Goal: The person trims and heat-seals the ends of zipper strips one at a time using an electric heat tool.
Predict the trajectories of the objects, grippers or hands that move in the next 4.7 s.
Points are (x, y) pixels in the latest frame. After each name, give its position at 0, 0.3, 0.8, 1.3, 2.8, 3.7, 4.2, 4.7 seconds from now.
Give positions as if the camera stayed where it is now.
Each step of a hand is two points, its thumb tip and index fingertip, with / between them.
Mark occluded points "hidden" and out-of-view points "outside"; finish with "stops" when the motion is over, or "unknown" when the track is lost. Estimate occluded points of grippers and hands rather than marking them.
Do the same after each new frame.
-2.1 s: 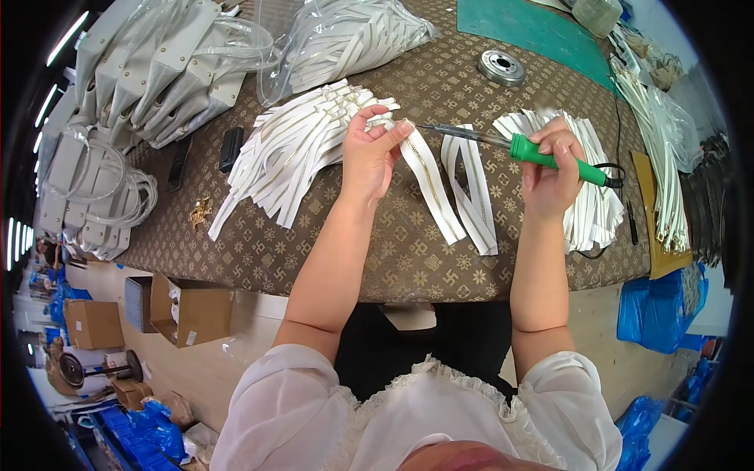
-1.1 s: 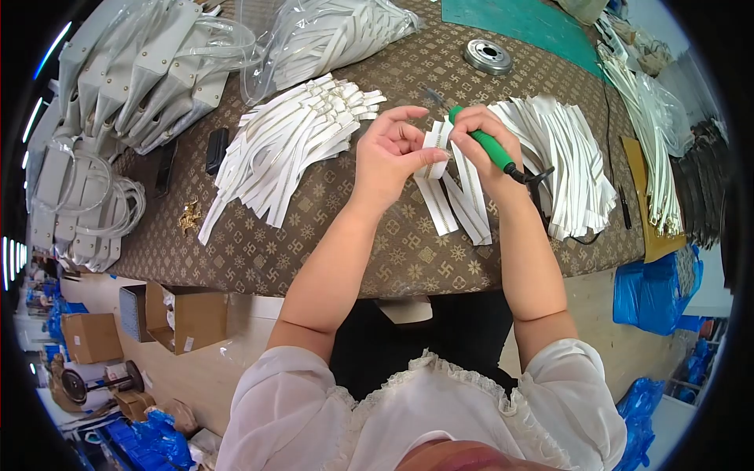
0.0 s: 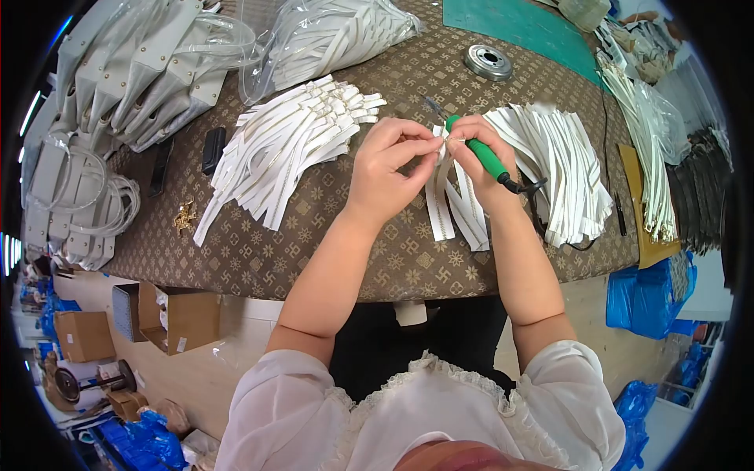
green-handled electric heat tool: (468, 139) (465, 144) (473, 173) (486, 235) (489, 264) (552, 253) (526, 256) (528, 259)
white zipper strip with gold teeth: (437, 192) (424, 193) (428, 220) (441, 265) (392, 262) (337, 244) (369, 254) (369, 255)
left hand: (432, 152)/(438, 145) (430, 149)/(432, 140) (423, 183)/(425, 175) (438, 244)/(419, 229) (446, 284)/(425, 237) (395, 261)/(376, 236) (424, 313)/(416, 278) (423, 318)/(417, 281)
right hand: (448, 147)/(451, 143) (443, 150)/(450, 146) (444, 185)/(454, 179) (456, 246)/(466, 238) (468, 270)/(475, 267) (577, 262)/(562, 256) (548, 215)/(539, 232) unknown

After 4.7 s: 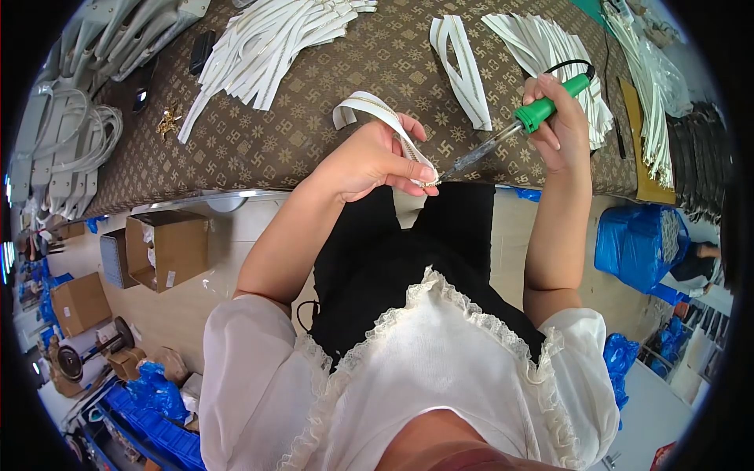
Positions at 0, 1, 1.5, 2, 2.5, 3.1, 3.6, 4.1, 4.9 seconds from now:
green-handled electric heat tool: (539, 119) (545, 124) (553, 121) (554, 122) (552, 124) (586, 116) (551, 122) (540, 122) (545, 122)
white zipper strip with gold teeth: (371, 105) (352, 135) (347, 116) (351, 114) (358, 115) (345, 105) (345, 125) stops
left hand: (432, 171)/(421, 140) (421, 137)/(402, 128) (410, 124)/(395, 115) (415, 130)/(402, 119) (423, 141)/(407, 126) (409, 129)/(392, 108) (416, 129)/(391, 115) (420, 134)/(396, 130) (422, 136)/(399, 129)

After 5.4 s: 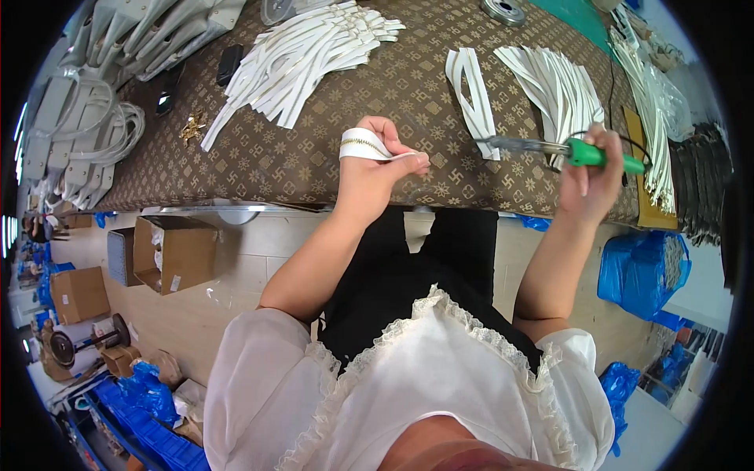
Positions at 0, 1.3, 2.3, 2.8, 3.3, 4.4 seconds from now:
green-handled electric heat tool: (576, 152) (541, 159) (546, 138) (553, 146) (619, 231) (628, 240)
white zipper strip with gold teeth: (359, 144) (443, 257) hidden hidden hidden hidden
left hand: (421, 155)/(400, 141) (443, 214)/(459, 201) (617, 395)/(588, 364) (613, 435)/(610, 401) (552, 110)/(571, 100) (494, 112)/(495, 111)
right hand: (614, 143)/(599, 145) (512, 164)/(518, 159) (517, 151)/(522, 150) (525, 154)/(528, 152) (632, 203)/(633, 197) (626, 225)/(628, 220)

